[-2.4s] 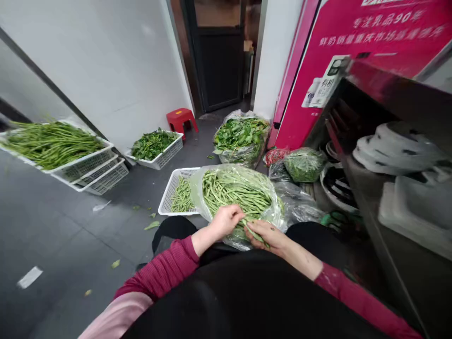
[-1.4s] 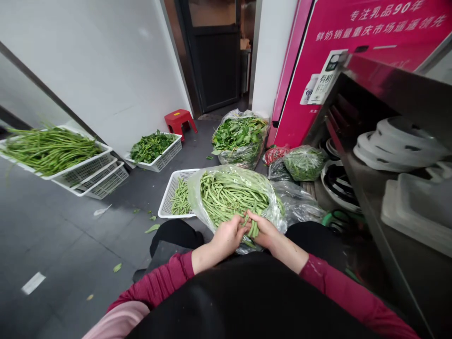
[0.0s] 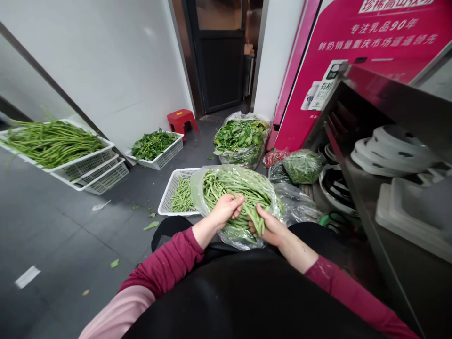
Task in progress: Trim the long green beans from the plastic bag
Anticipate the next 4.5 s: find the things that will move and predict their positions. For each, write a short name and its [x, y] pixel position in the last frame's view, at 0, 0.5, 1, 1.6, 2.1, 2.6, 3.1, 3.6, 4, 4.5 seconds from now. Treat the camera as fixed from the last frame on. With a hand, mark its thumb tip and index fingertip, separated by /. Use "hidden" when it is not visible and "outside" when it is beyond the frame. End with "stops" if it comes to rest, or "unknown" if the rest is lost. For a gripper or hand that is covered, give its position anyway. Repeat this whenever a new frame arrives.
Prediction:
bunch of green bean pieces: [258, 224] [260, 229] [253, 232] [263, 222] [273, 224] [257, 231] [260, 215] [260, 228] [266, 222] [266, 233]
long green bean: hidden hidden hidden hidden hidden [245, 212] [253, 198] [251, 215] [255, 196] [242, 208]
left hand: [244, 198]/[244, 207] [252, 214]/[252, 214] [245, 207]/[246, 212] [233, 206]/[236, 204] [232, 200]/[236, 199] [240, 205]/[243, 202] [250, 229]/[247, 240] [245, 202]/[241, 213] [240, 204]/[238, 211] [234, 182]/[234, 187]
right hand: [256, 205]/[253, 213] [254, 206]/[255, 213] [245, 215]/[246, 220] [258, 208]/[258, 210] [264, 211]/[265, 212] [248, 217]/[248, 222] [251, 206]/[254, 208] [252, 215]/[251, 217] [260, 209]/[262, 210] [254, 218]/[256, 222]

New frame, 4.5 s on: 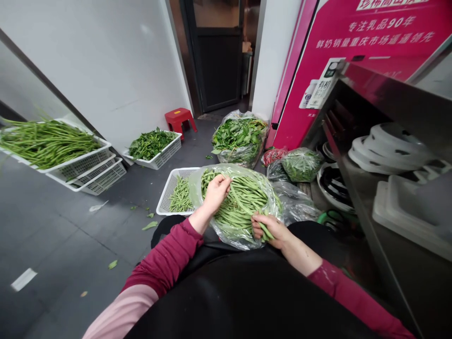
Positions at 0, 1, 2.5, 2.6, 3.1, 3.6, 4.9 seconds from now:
bunch of green bean pieces: [266, 231] [264, 224] [253, 223] [255, 218] [256, 224] [274, 204] [266, 233]
long green bean: [242, 206] [259, 217] hidden hidden hidden hidden hidden
left hand: [233, 180]/[233, 185] [254, 216]/[251, 218] [248, 213]/[248, 213] [248, 217]/[246, 217] [255, 251]/[248, 255] [238, 206]/[235, 218] [250, 213]/[249, 212]
right hand: [253, 216]/[255, 220] [258, 207]/[260, 213] [249, 207]/[248, 208] [252, 203]/[252, 204] [254, 205]/[255, 209] [271, 191]/[271, 192] [254, 218]/[252, 221]

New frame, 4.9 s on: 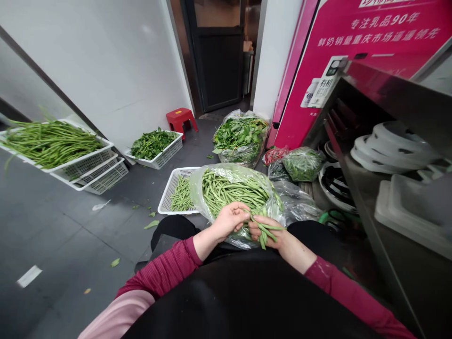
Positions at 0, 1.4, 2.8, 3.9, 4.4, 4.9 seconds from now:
bunch of green bean pieces: [266, 233] [258, 226] [262, 227] hidden hidden [178, 166]
left hand: [250, 212]/[249, 211] [244, 209]/[242, 209] [251, 206]/[251, 208] [255, 221]/[253, 220] [234, 213]/[238, 206] [237, 226]/[236, 223]
right hand: [254, 217]/[252, 221] [251, 213]/[249, 212] [256, 213]/[257, 215] unknown

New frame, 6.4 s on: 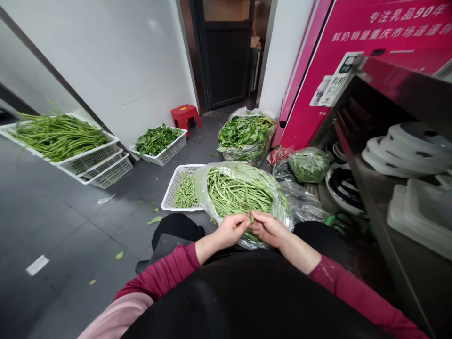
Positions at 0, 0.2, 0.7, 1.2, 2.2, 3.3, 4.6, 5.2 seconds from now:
bunch of green bean pieces: [251, 219] [259, 222] [265, 236] [278, 226] [286, 222] [284, 201] hidden [271, 227]
left hand: [251, 225]/[252, 234] [252, 213]/[252, 215] [250, 189]/[246, 193] [257, 204]/[251, 207] [244, 218]/[242, 218] [259, 218]/[260, 222] [272, 213]/[269, 217] [259, 207]/[256, 213]
right hand: [252, 212]/[251, 217] [257, 213]/[257, 219] [258, 222]/[254, 223] [274, 202]/[278, 212] [276, 202]/[277, 208] [280, 189]/[277, 195] unknown

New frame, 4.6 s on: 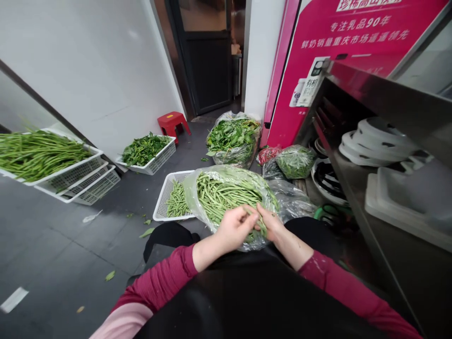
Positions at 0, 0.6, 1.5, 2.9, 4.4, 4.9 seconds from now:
bunch of green bean pieces: hidden [262, 227] [267, 225] [274, 204] [249, 226] [260, 219]
long green bean: hidden hidden hidden [265, 197] [245, 216] [256, 207]
left hand: [257, 213]/[256, 218] [246, 209]/[245, 214] [239, 229]/[239, 230] [242, 217]/[244, 223] [239, 194]/[238, 202] [240, 201]/[239, 205]

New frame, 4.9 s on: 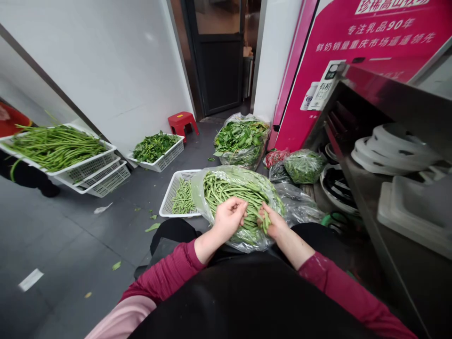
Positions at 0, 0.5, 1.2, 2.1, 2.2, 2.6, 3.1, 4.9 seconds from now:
bunch of green bean pieces: [266, 221] [268, 228] [272, 234] [274, 227] [270, 223] [264, 222] [266, 234] hidden
long green bean: hidden hidden hidden [251, 198] [261, 189] [265, 192] [249, 208] hidden
left hand: [246, 201]/[245, 206] [234, 205]/[237, 204] [241, 226]/[241, 227] [232, 204]/[242, 201] [238, 212]/[246, 211] [250, 219]/[253, 225] [240, 184]/[238, 189] [266, 237]/[272, 220]
right hand: [258, 201]/[261, 210] [256, 208]/[259, 213] [259, 221]/[261, 218] [261, 213]/[261, 211] [261, 206]/[261, 205] [256, 205]/[259, 205] [253, 225]/[254, 222] unknown

